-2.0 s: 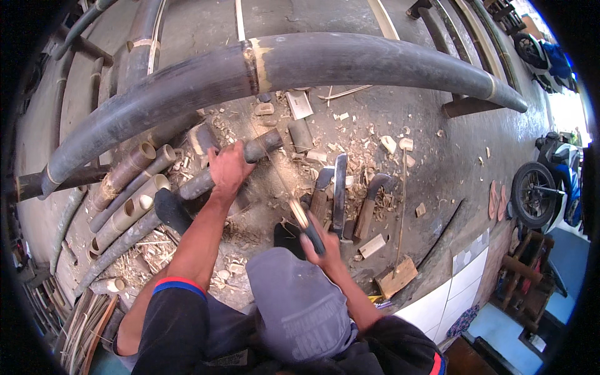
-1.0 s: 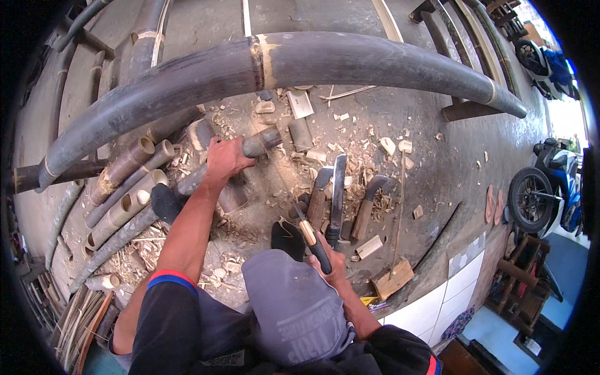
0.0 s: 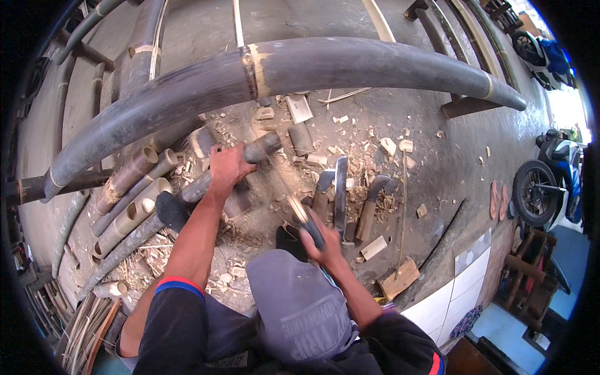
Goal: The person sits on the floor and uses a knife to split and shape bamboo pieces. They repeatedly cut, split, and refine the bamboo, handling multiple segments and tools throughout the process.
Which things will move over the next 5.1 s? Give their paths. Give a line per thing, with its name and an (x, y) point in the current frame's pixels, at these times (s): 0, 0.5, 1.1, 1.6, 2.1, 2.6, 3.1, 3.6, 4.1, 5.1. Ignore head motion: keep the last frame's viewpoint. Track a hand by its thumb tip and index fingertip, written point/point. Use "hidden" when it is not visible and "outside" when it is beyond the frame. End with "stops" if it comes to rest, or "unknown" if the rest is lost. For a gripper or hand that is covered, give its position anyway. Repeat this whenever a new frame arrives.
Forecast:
hand saw with orange and black handle: (288, 194) (287, 195) (264, 151) (343, 177) (407, 197) (388, 204) (382, 206) stops
long gray bamboo pole: (156, 221) (157, 220) (156, 221) (154, 223) (147, 226) (180, 197) (151, 225) (156, 222) (154, 226) (171, 214)
thin pale bamboo measuring stick: (404, 208) (404, 208) (404, 208) (404, 208) (404, 208) (404, 208) (396, 211) (376, 169) (281, 158) (234, 167)
left hand: (255, 169)/(242, 153) (254, 169)/(242, 154) (253, 168)/(243, 153) (255, 168)/(241, 149) (233, 178)/(227, 143) (135, 204)/(132, 179) (158, 234)/(147, 211) (179, 219)/(161, 200) (190, 210)/(171, 194) (188, 201)/(185, 195)
right hand: (302, 234)/(309, 210) (300, 234)/(308, 209) (275, 193)/(283, 173) (357, 238)/(365, 216) (391, 228)/(407, 216) (354, 238)/(369, 225) (392, 246)/(394, 248) (395, 235)/(398, 227) (359, 173)/(352, 161) (305, 136)/(300, 129)

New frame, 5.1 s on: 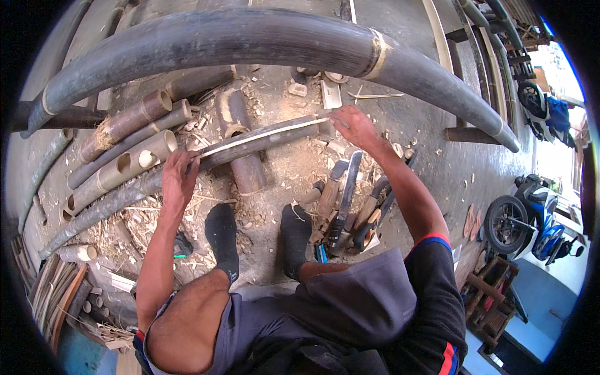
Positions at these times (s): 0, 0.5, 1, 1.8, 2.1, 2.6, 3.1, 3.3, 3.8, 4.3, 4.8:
hand saw with orange and black handle: (385, 206) (385, 206) (385, 206) (385, 206) (385, 206) (385, 206) (389, 202) (392, 201) (391, 200) (425, 217) (370, 201)
long gray bamboo pole: (173, 174) (173, 175) (168, 177) (153, 184) (152, 184) (175, 175) (167, 177) (165, 181) (201, 159) (246, 146) (231, 153)
thin pale bamboo measuring stick: (262, 135) (263, 136) (258, 136) (242, 143) (253, 135) (432, 177) (419, 228) stops
left hand: (196, 162)/(194, 154) (198, 162)/(197, 155) (200, 165)/(195, 156) (176, 170)/(169, 163) (176, 168)/(166, 164) (170, 176)/(159, 166) (174, 176)/(165, 172) (175, 178)/(166, 175) (231, 152)/(214, 148) (303, 140)/(272, 136) (290, 141)/(268, 131)
right hand: (334, 123)/(330, 114) (335, 123)/(331, 115) (329, 121)/(331, 116) (336, 121)/(336, 117) (341, 126)/(342, 123) (410, 217)/(408, 218) (370, 220)/(379, 222) (366, 219)/(377, 221) (347, 228)/(358, 231) (391, 245)/(390, 245) (352, 250)/(362, 239)

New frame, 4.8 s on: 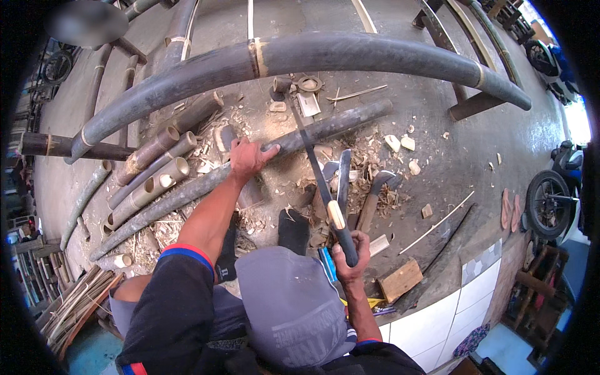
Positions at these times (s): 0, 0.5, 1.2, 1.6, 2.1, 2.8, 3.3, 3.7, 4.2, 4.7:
hand saw with orange and black handle: (322, 183) (307, 181) (300, 167) (301, 197) (295, 192) (291, 175) (291, 173) (303, 207) stops
left hand: (278, 151)/(261, 147) (276, 152)/(261, 152) (280, 152)/(264, 154) (279, 151)/(266, 153) (277, 151)/(263, 154) (278, 164)/(267, 153) stops
right hand: (336, 244)/(348, 232) (320, 239)/(331, 217) (313, 220)/(324, 198) (312, 248)/(322, 225) (306, 242)/(316, 218) (303, 226)/(313, 201) (303, 221)/(312, 199) (311, 254)/(322, 229) stops

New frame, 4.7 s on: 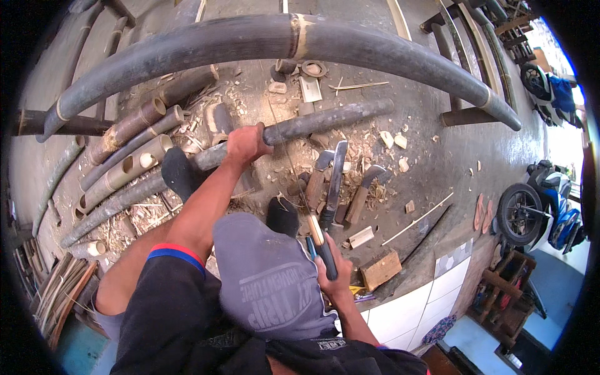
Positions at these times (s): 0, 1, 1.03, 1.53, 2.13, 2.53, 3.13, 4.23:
hand saw with orange and black handle: (304, 197) (300, 190) (294, 174) (293, 174) (284, 134) (294, 182) (302, 197) (304, 210)
right hand: (310, 250)/(323, 224) (307, 239)/(318, 214) (304, 229)/(315, 204) (303, 230)/(315, 206) (289, 183)/(297, 163) (304, 239)/(316, 213) (313, 256)/(326, 230) (312, 264)/(326, 238)

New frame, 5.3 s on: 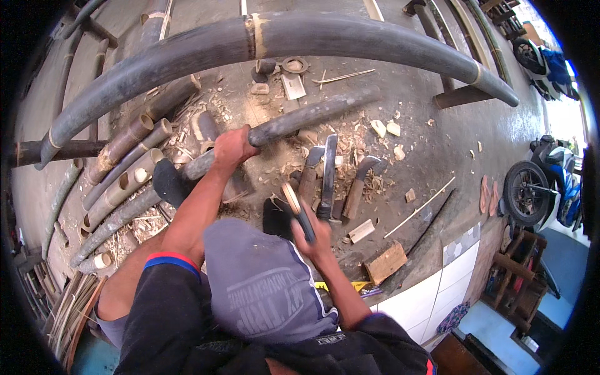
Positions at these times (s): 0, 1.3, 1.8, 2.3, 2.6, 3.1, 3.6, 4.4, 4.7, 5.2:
hand saw with orange and black handle: (279, 174) (273, 166) (276, 167) (273, 166) (264, 155) (267, 155) (265, 148) (276, 157) (277, 160) (271, 147)
long gray bamboo pole: (206, 162) (199, 154) stops
left hand: (258, 150)/(247, 136) (249, 141)/(238, 128) (250, 142)/(239, 127) (248, 142)/(237, 128) stops
right hand: (294, 225)/(303, 199) (291, 220)/(299, 195) (293, 223)/(302, 198) (294, 221)/(301, 197) (285, 207)/(291, 182) (285, 208)/(292, 185) (281, 197)/(288, 174) (289, 207)/(296, 184) (291, 216)/(299, 192) (284, 198)/(291, 175)

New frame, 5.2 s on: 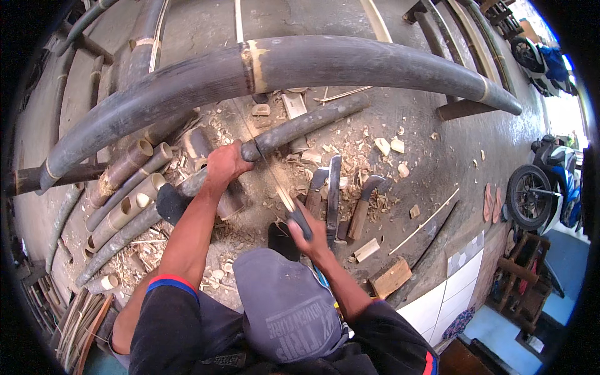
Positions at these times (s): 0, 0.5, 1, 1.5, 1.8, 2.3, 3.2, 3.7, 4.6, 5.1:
hand saw with orange and black handle: (276, 180) (308, 181) (379, 183) (366, 181) stops
long gray bamboo pole: (201, 180) (154, 213) (184, 194) (236, 165) (159, 198) (161, 205) (164, 208) stops
thin pale bamboo measuring stick: (426, 222) (426, 222) (426, 222) (437, 214) (425, 216) (385, 160) (237, 154) (237, 158) stops
left hand: (250, 165)/(236, 151) (254, 166)/(238, 142) (266, 159)/(253, 133) (275, 123)/(270, 97) (187, 182)/(176, 162) (186, 203)/(179, 182) (190, 186)/(188, 180) stops
right hand: (290, 224)/(296, 201) (338, 238)/(340, 217) (338, 228)/(361, 210) (408, 231)/(414, 237) (400, 236)/(402, 238) (383, 220)/(384, 215) (298, 133)/(298, 122) (300, 132)/(297, 124) (283, 143)/(289, 130) (288, 139)/(289, 130)

